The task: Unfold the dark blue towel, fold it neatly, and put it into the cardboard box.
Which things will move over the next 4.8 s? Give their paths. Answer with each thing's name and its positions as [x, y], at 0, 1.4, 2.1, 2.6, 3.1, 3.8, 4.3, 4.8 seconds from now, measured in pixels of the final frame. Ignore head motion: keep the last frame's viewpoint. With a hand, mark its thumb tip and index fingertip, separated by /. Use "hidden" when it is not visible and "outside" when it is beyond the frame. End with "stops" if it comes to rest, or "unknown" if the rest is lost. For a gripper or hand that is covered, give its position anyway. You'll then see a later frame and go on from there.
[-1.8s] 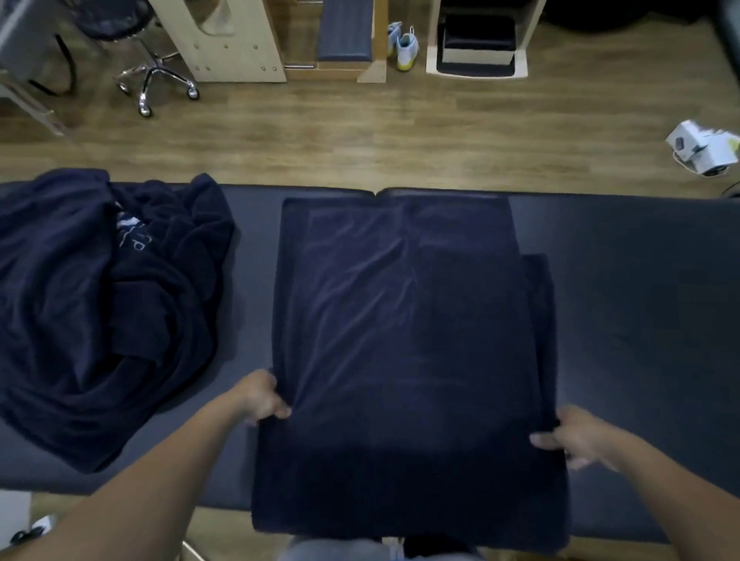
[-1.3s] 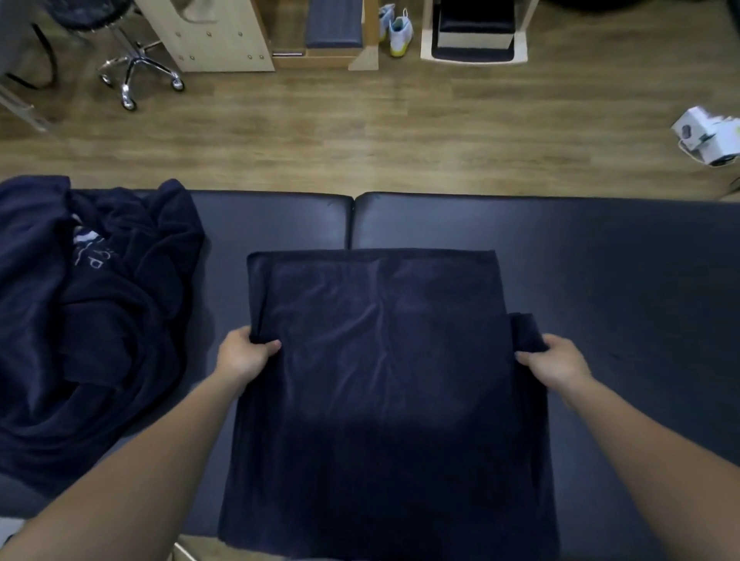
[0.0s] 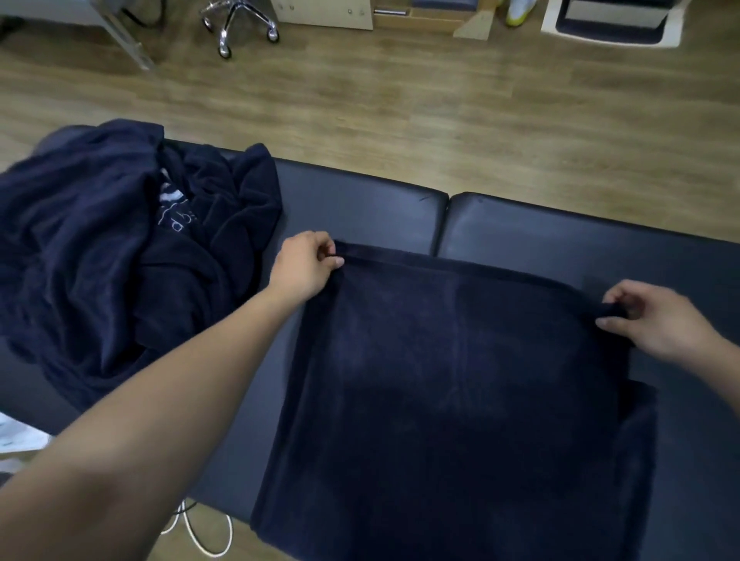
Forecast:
dark blue towel: [462, 411] [451, 466] [471, 488] [491, 510] [456, 497] [457, 502] [451, 496] [451, 497]
left hand: [339, 260]/[328, 258] [304, 359]/[313, 351] [390, 320]/[395, 321] [377, 403]/[389, 378] [336, 343]/[336, 338] [346, 350]/[349, 343] [349, 356]/[344, 359] [350, 359]/[345, 359]
right hand: [596, 329]/[606, 316] [652, 413]/[638, 412] [685, 447]/[675, 440] [734, 508]/[697, 474] [632, 484]/[627, 468] [625, 474]/[630, 456] [627, 497]/[638, 500] [683, 474]/[636, 443]

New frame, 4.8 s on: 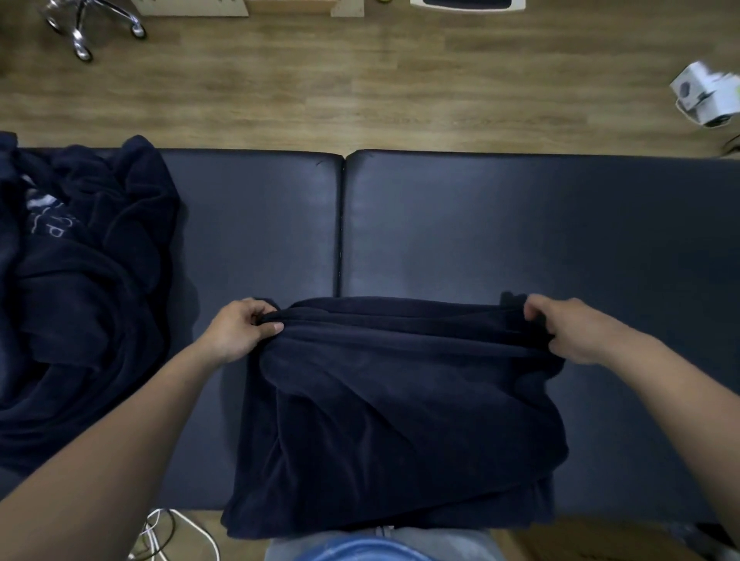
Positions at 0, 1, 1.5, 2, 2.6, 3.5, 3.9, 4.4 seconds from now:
dark blue towel: [395, 416] [395, 430] outside outside hidden hidden outside [421, 4]
left hand: [281, 326]/[277, 327] [256, 319]/[247, 317] outside/[112, 557] unknown
right hand: [563, 338]/[528, 327] [578, 345]/[571, 334] outside unknown

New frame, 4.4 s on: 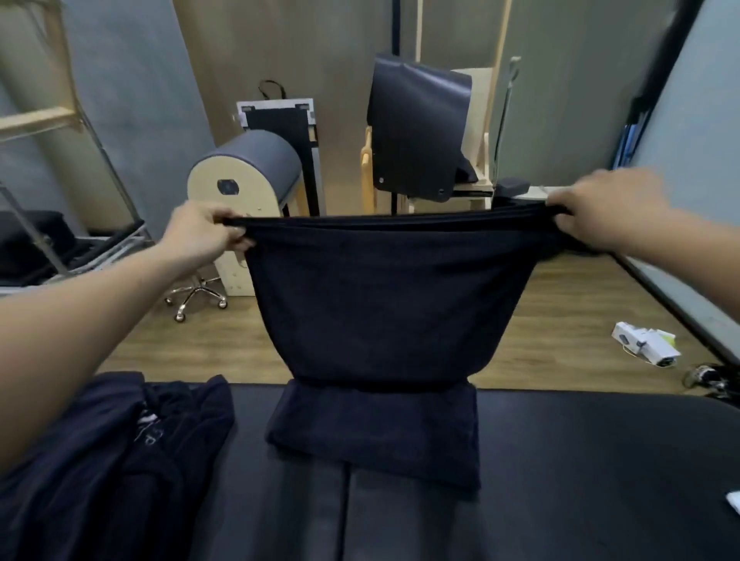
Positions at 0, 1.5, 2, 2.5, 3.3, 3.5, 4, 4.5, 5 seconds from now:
dark blue towel: [387, 335] hidden [359, 197] [330, 271] outside [252, 153] [344, 295] [344, 345] [349, 361]

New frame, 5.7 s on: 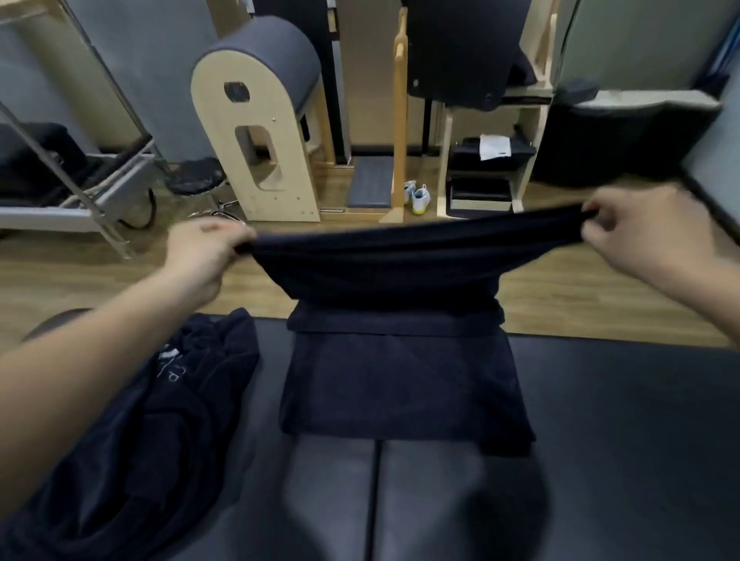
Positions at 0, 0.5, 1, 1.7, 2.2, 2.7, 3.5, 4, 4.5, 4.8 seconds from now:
dark blue towel: [402, 330] [408, 357] [405, 359] [404, 379] [382, 515] [311, 261] hidden [305, 269] [409, 345] [422, 230]
left hand: [255, 233]/[249, 229] [293, 419]/[295, 412] [296, 420]/[296, 413] [302, 442]/[304, 419] [205, 463]/[210, 430] unknown
right hand: [586, 221]/[586, 211] [554, 422]/[549, 417] [512, 412]/[532, 420] [516, 446]/[511, 434] [573, 486]/[584, 497] unknown

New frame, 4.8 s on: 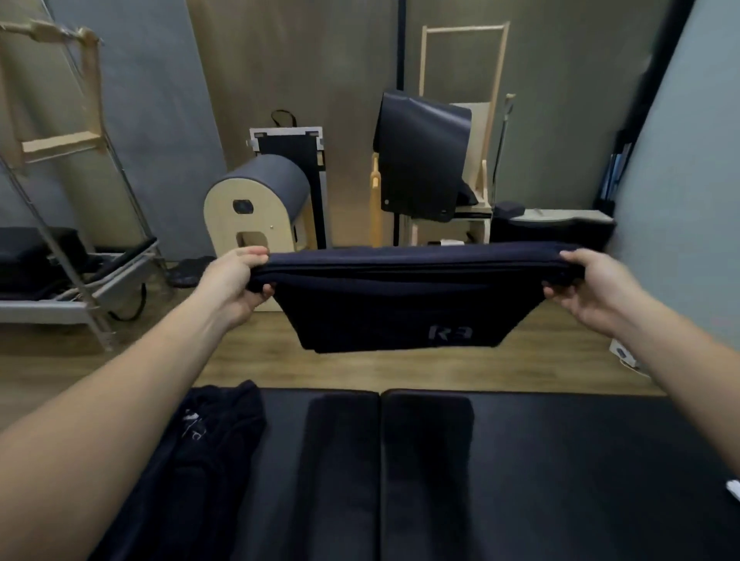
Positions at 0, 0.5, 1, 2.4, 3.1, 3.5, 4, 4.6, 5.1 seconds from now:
dark blue towel: [410, 295] outside outside outside outside outside outside outside outside
left hand: [264, 264]/[268, 254] outside outside outside [293, 503]/[299, 515] [272, 535]/[263, 520] outside outside [352, 513]/[347, 523]
right hand: [559, 258]/[557, 257] outside outside outside [479, 534]/[474, 532] [467, 527]/[466, 520] [452, 533]/[451, 525] outside/[448, 528] [464, 521]/[474, 528]

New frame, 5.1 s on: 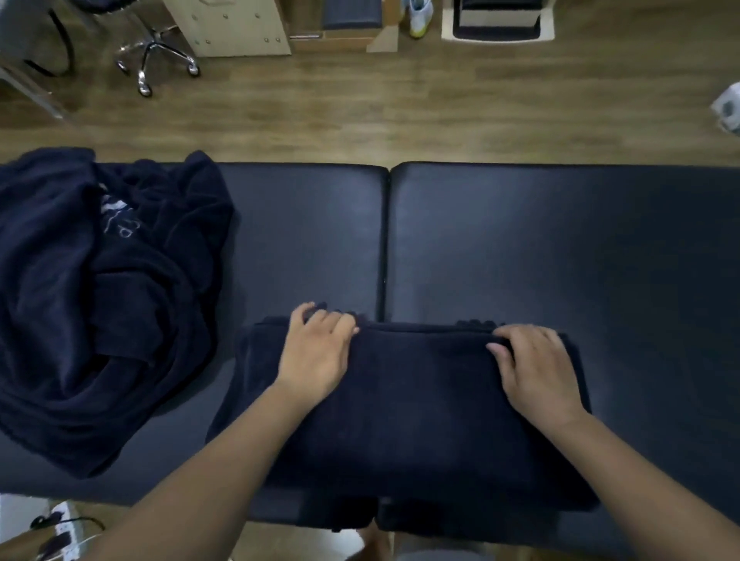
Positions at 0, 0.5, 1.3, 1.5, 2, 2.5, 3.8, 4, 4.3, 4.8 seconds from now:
dark blue towel: [410, 411] [409, 409] [407, 398] [400, 403] [400, 421] outside outside outside outside outside
left hand: [346, 323]/[341, 330] [412, 440]/[414, 389] [298, 339]/[289, 302] [254, 333]/[225, 304] [280, 389]/[269, 382] [381, 500]/[372, 486] outside outside outside outside
right hand: [492, 337]/[501, 338] [506, 320]/[502, 333] [517, 343]/[533, 314] [545, 331]/[575, 303] [535, 447]/[532, 457] outside outside outside outside outside

